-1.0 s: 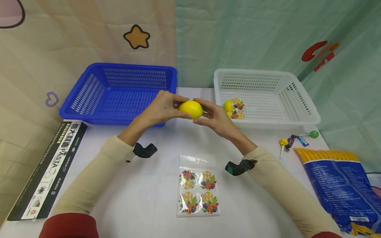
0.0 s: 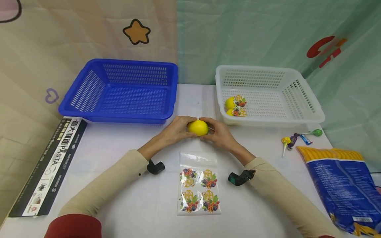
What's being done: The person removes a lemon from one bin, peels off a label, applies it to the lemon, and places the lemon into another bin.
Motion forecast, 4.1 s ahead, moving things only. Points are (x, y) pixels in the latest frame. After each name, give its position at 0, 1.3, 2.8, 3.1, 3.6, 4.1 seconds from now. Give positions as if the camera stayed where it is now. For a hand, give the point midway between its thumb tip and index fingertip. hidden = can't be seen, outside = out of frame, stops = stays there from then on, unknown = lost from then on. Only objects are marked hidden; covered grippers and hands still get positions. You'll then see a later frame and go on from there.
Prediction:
sheet of fruit labels: (199, 184) (199, 165) (211, 149) (211, 149) (205, 167) (201, 177)
colorful fruit label sticker: (189, 177) (189, 156) (199, 139) (199, 138) (198, 130) (197, 127)
left hand: (196, 128) (200, 135) (200, 134) (200, 134) (197, 128) (194, 124)
right hand: (199, 129) (209, 149) (210, 144) (210, 145) (204, 163) (222, 154)

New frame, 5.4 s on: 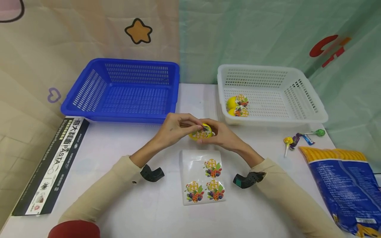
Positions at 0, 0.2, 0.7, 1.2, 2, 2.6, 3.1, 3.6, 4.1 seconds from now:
yellow lemon: (201, 132) (201, 133) (202, 133) (202, 135) (205, 130) (203, 127) (203, 126) (243, 107) hidden
colorful fruit label sticker: (201, 132) (201, 132) (204, 134) (203, 135) (209, 131) (207, 127) (206, 125) (246, 106) hidden
left hand: (200, 128) (201, 128) (202, 128) (203, 130) (208, 133) (206, 128) (206, 125) (246, 106) unknown
right hand: (195, 132) (195, 133) (196, 135) (196, 136) (203, 131) (236, 113) (316, 97) (319, 104) unknown

